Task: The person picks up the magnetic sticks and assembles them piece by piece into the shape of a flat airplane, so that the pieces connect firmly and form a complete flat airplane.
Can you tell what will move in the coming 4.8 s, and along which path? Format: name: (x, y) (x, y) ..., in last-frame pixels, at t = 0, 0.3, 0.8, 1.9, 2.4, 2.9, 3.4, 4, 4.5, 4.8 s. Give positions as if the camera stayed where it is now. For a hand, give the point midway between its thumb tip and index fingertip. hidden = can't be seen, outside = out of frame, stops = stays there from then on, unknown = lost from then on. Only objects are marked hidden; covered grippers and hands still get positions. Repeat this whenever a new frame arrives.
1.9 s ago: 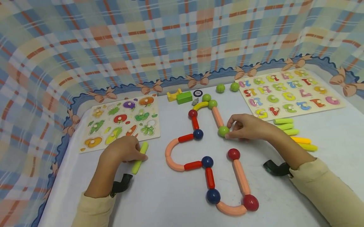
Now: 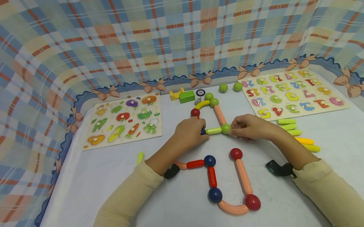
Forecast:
short light green magnetic stick: (140, 158) (142, 158) (146, 158) (220, 152) (225, 157) (223, 158) (227, 159) stops
long orange-yellow magnetic stick: (304, 141) (304, 141) (304, 141) (304, 141) (304, 141) (304, 141) (292, 139) (266, 144) (244, 132) (244, 133)
left hand: (207, 133) (186, 134) (148, 162) (219, 154) (221, 158) (221, 159) (221, 143) (231, 145) stops
right hand: (231, 133) (233, 134) (236, 142) (235, 154) (238, 154) (240, 149) (296, 139) (271, 145) (247, 132) (248, 133)

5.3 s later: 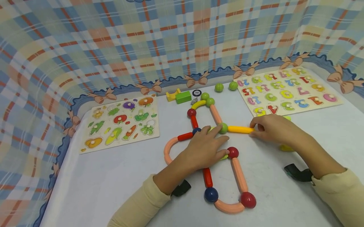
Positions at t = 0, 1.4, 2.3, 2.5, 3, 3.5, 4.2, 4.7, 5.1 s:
long yellow magnetic stick: (286, 148) (239, 148) (246, 148) stops
green magnetic ball: (205, 96) (205, 96) (205, 96) (205, 96) (205, 96) (205, 96) (233, 106) (256, 121) (261, 128)
left hand: (230, 146) (227, 161) (226, 160) (226, 160) (226, 160) (226, 160) (230, 153) (243, 142) (242, 142)
right hand: (250, 133) (238, 149) (243, 151) (243, 151) (238, 141) (209, 95) (230, 108) (251, 123) (254, 131)

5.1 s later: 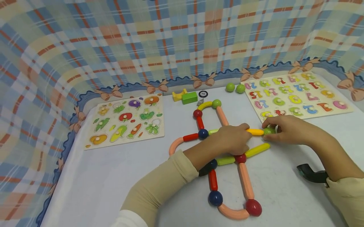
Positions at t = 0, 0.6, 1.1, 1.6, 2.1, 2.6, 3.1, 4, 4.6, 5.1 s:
long yellow magnetic stick: (258, 150) (265, 147) (263, 145) stops
green magnetic ball: (269, 132) (269, 133) (269, 137) (270, 138) stops
short light green magnetic stick: (290, 124) (290, 124) (290, 124) (290, 124) (290, 124) (286, 124) (288, 132) (277, 132) stops
short light green magnetic stick: (290, 130) (290, 130) (290, 130) (290, 130) (290, 130) (290, 130) (298, 143) (298, 142) (291, 148) (283, 145)
short light green magnetic stick: (297, 136) (297, 136) (297, 136) (297, 136) (297, 136) (297, 136) (310, 149) (323, 159) stops
left hand: (248, 145) (254, 154) (254, 153) (252, 153) stops
right hand: (262, 135) (265, 134) (268, 139) (269, 139) (281, 130) (283, 126) (283, 134) (291, 137) (292, 150) (285, 147)

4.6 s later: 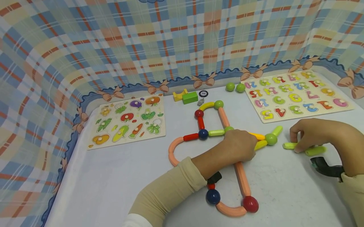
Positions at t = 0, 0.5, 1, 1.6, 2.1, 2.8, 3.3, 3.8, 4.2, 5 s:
short light green magnetic stick: (291, 146) (283, 144) (283, 142) stops
green magnetic ball: (241, 88) (241, 88) (241, 88) (241, 88) (241, 88) (241, 88) (241, 88) (241, 88) (241, 88) (250, 92)
right hand: (292, 148) (285, 145) (285, 145) (273, 127) (271, 128) (283, 132) (286, 145) (282, 128) (257, 101) (247, 94)

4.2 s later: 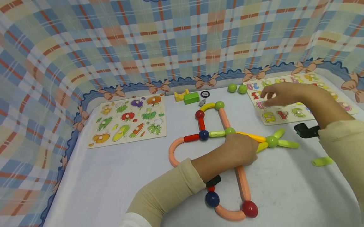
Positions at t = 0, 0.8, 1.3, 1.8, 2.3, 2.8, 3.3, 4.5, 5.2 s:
green magnetic ball: (242, 89) (252, 93) (297, 127) (291, 128) stops
green magnetic ball: (232, 88) (232, 88) (232, 88) (232, 88) (232, 88) (232, 88) (228, 89) (314, 147) (306, 147)
right hand: (259, 102) (249, 95) (288, 130) (282, 133) (283, 131) (255, 97) (232, 94) (301, 149) (293, 147)

